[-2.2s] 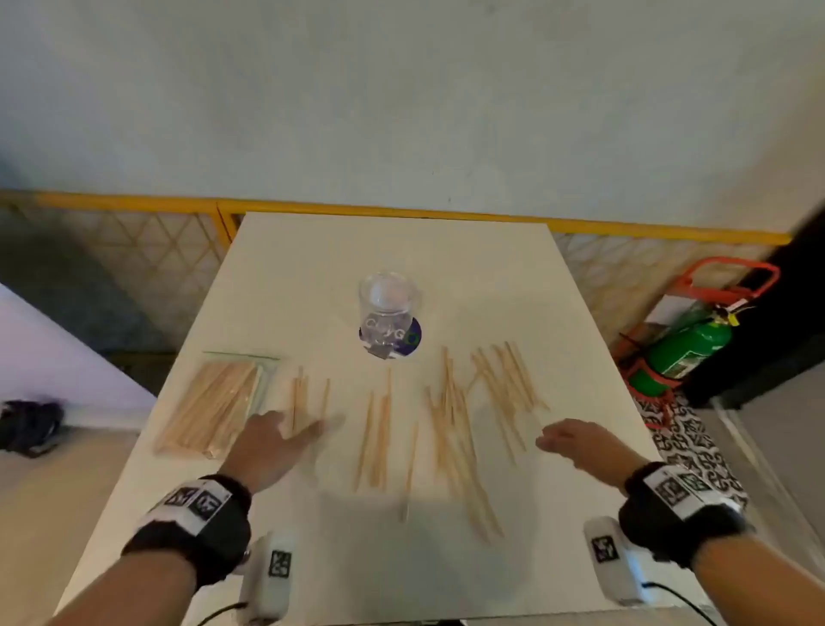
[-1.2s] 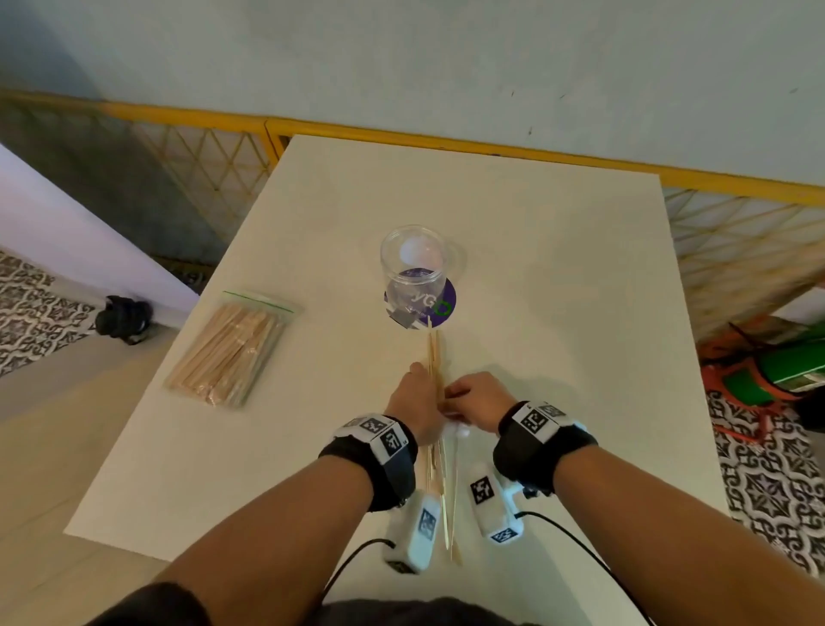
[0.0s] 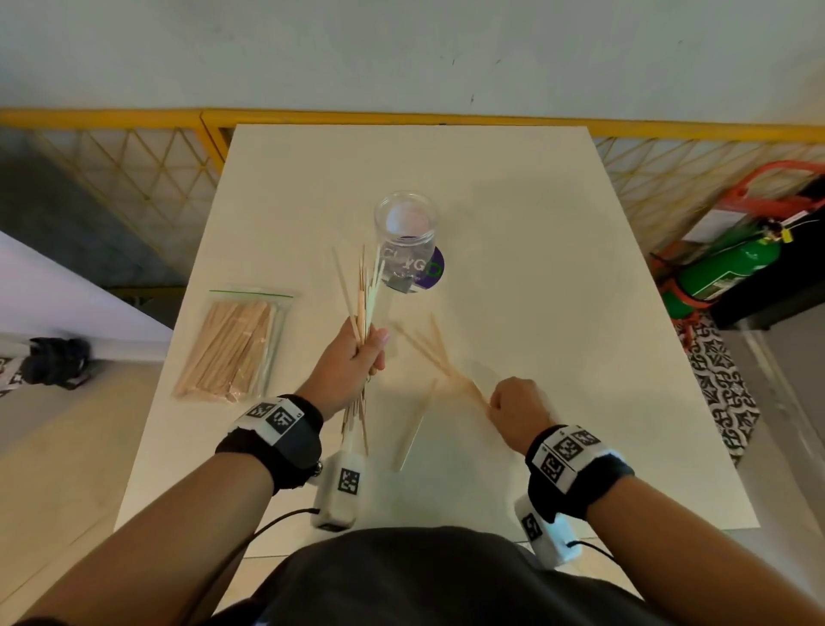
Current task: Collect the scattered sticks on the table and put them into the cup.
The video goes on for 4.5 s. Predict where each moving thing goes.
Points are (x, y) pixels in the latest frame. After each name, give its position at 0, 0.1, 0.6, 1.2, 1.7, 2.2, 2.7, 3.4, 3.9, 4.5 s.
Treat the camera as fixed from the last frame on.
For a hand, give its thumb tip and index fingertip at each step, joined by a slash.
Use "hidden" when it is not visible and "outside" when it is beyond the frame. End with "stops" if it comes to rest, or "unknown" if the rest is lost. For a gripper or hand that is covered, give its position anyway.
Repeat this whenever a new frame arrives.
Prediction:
bunch of wooden sticks: (361, 336) (351, 333) (315, 353) (300, 351) (296, 340) (317, 278) (355, 100) (380, 191) (392, 196) (409, 234)
small bunch of wooden sticks: (445, 365) (443, 374) (418, 365) (423, 358) (407, 427) (410, 295) (436, 98) (430, 162) (419, 182) (424, 189)
left hand: (384, 329)/(379, 346) (373, 329)/(370, 351) (334, 347)/(331, 372) (317, 340)/(317, 363) (311, 329)/(314, 363) (336, 273)/(334, 292) (373, 68)/(379, 97) (396, 172)/(396, 180) (407, 174)/(404, 194) (406, 186)/(403, 189)
right hand: (499, 404)/(499, 414) (504, 411)/(505, 415) (406, 373)/(442, 354) (450, 359)/(437, 351) (412, 431)/(403, 409) (419, 310)/(420, 316) (427, 106)/(419, 97) (423, 183)/(412, 188) (417, 188)/(414, 197) (417, 184)/(416, 186)

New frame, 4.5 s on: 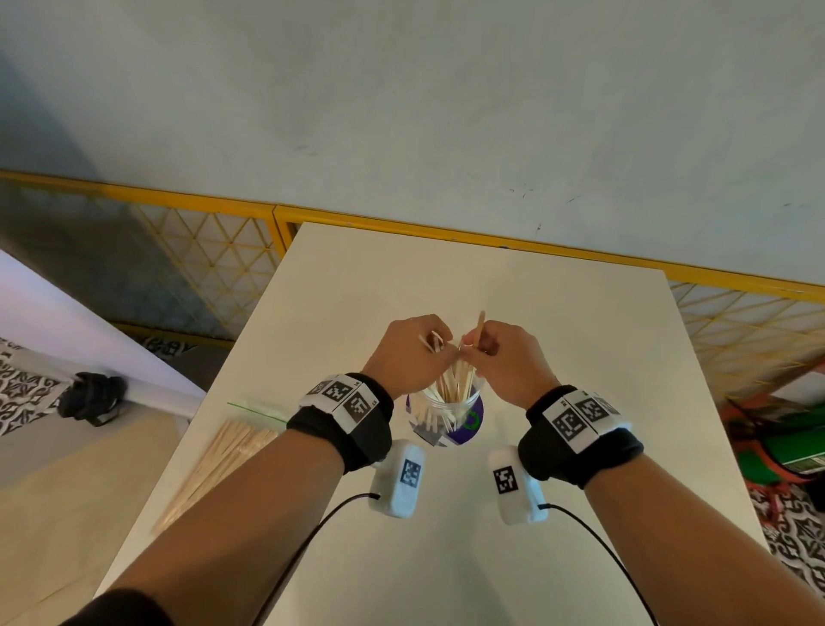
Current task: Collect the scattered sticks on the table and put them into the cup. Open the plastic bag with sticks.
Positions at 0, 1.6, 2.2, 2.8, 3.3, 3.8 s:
clear zip plastic bag: (219, 462) (219, 462) (308, 493) (477, 553) (491, 553) (498, 569)

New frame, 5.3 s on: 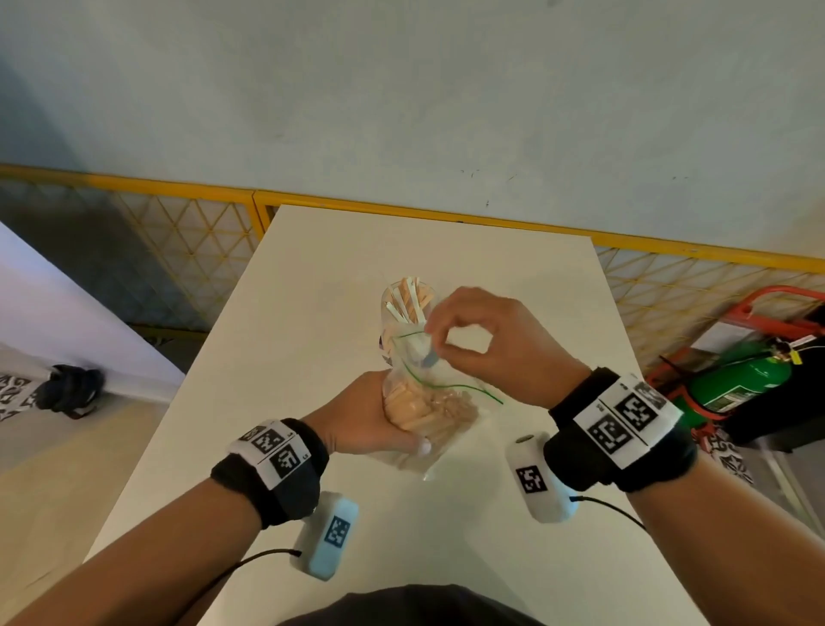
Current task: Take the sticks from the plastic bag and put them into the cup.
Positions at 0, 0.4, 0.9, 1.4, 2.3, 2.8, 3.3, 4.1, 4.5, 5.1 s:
clear zip plastic bag: (429, 407) (396, 403) (389, 400) (384, 390) (394, 371) (404, 364) (399, 360) (386, 365) (367, 362) (320, 351)
bundle of wooden sticks: hidden hidden hidden (416, 382) (424, 340) (427, 325) (430, 305) (425, 287) (428, 224) (409, 289)
left hand: (430, 447)/(434, 400) (402, 428)/(407, 382) (399, 428)/(407, 389) (403, 398)/(410, 370) (409, 381)/(419, 347) (428, 373)/(439, 329) (412, 361)/(423, 329) (397, 374)/(398, 331) (374, 369)/(372, 331) (327, 348)/(327, 320)
right hand: (438, 346)/(433, 342) (430, 418)/(418, 347) (405, 385)/(415, 375) (404, 348)/(394, 343) (406, 326)/(403, 314) (400, 314)/(400, 304) (400, 293)/(413, 312) (413, 249)/(405, 284) (427, 175)/(417, 211) (391, 266)/(406, 278)

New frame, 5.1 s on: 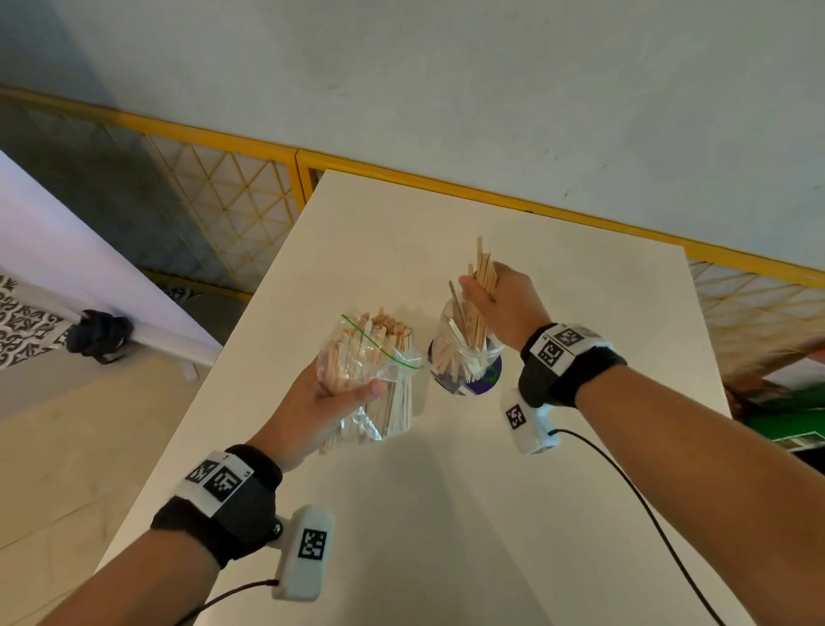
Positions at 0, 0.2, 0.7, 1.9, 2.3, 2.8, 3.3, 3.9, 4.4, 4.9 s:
clear zip plastic bag: (370, 381) (371, 369) (375, 372) (401, 400) (413, 377) (428, 389) (433, 379) (432, 383) (431, 383) (422, 372)
bundle of wooden sticks: (480, 307) (470, 326) (464, 350) hidden hidden hidden hidden hidden hidden hidden
thick bundle of wooden sticks: hidden hidden hidden (418, 386) (436, 361) (458, 351) (487, 307) (478, 302) (492, 267) (513, 220)
left hand: (380, 381)/(381, 341) (384, 369)/(377, 326) (390, 372)/(397, 332) (419, 382)/(437, 366) (426, 376)/(437, 349) (443, 390)/(459, 371) (447, 379)/(457, 359) (449, 384)/(449, 402) (436, 387)/(442, 369) (428, 375)/(418, 399)
right hand: (462, 277)/(476, 292) (453, 305)/(478, 319) (453, 281)/(447, 281) (408, 360)/(407, 374) (429, 325)/(419, 315) (421, 312)/(413, 304) (475, 243)/(462, 270) (445, 278)/(444, 299) (467, 233)/(461, 264) (496, 175)/(483, 211)

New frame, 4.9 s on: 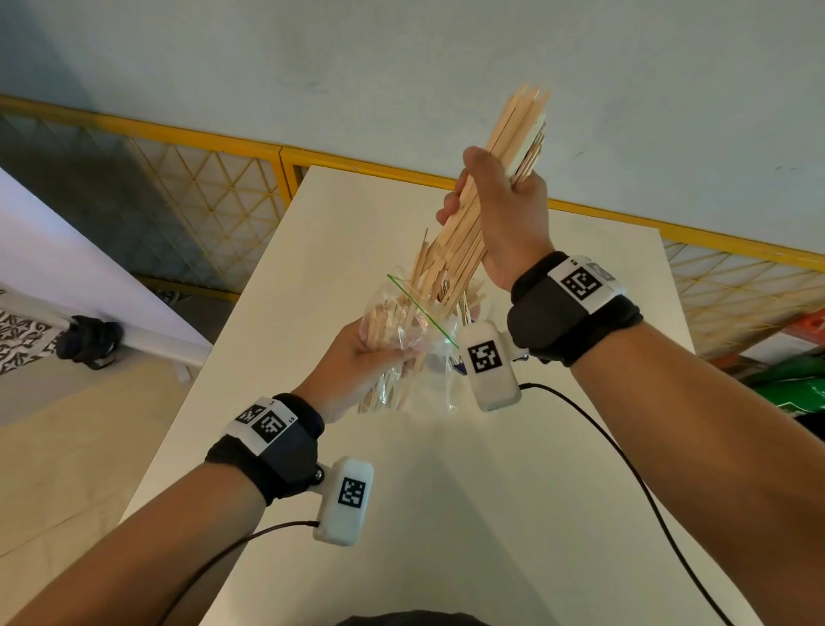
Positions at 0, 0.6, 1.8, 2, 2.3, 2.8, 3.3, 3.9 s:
clear zip plastic bag: (407, 348) (381, 354) (372, 327) (375, 328) (378, 329) (373, 334) (388, 345) (390, 346)
thick bundle of wooden sticks: (485, 200) (547, 169) (463, 294) (464, 296) (464, 296) (449, 314) (452, 344) hidden
left hand: (414, 352)/(405, 374) (385, 354)/(376, 367) (384, 330)/(385, 324) (387, 329)/(389, 321) (386, 328)/(386, 321) (384, 329)/(386, 330) (399, 342)/(411, 332) (411, 354)/(411, 339)
right hand: (467, 158)/(456, 192) (533, 120)/(524, 143) (449, 268)/(458, 287) (453, 267)/(464, 276) (449, 269)/(463, 293) (437, 283)/(457, 278) (395, 292)/(395, 275) (412, 296)/(401, 298)

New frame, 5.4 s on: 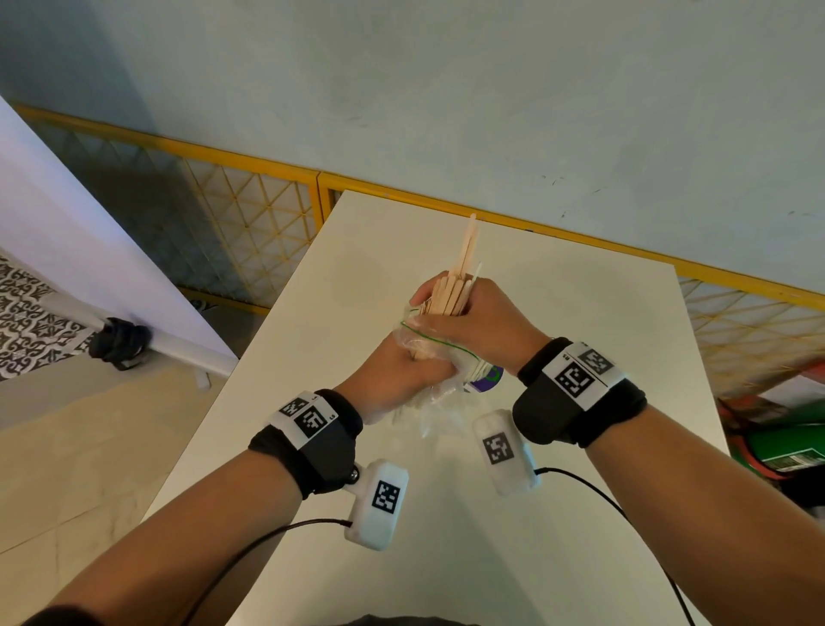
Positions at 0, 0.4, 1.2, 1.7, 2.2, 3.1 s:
clear zip plastic bag: (434, 374) (449, 359) (440, 366) (391, 351) (388, 357) (398, 350)
bundle of wooden sticks with one protruding: (446, 310) (470, 290) (487, 265) (507, 273) (499, 281) (482, 319)
left hand: (450, 370)/(461, 353) (459, 360)/(466, 332) (457, 364)/(458, 342) (409, 344)/(398, 327) (404, 352)/(394, 335) (418, 343)/(406, 326)
right hand: (411, 316)/(413, 303) (447, 287)/(453, 276) (457, 253)/(475, 278) (487, 253)/(501, 272) (479, 270)/(505, 286) (463, 300)/(485, 320)

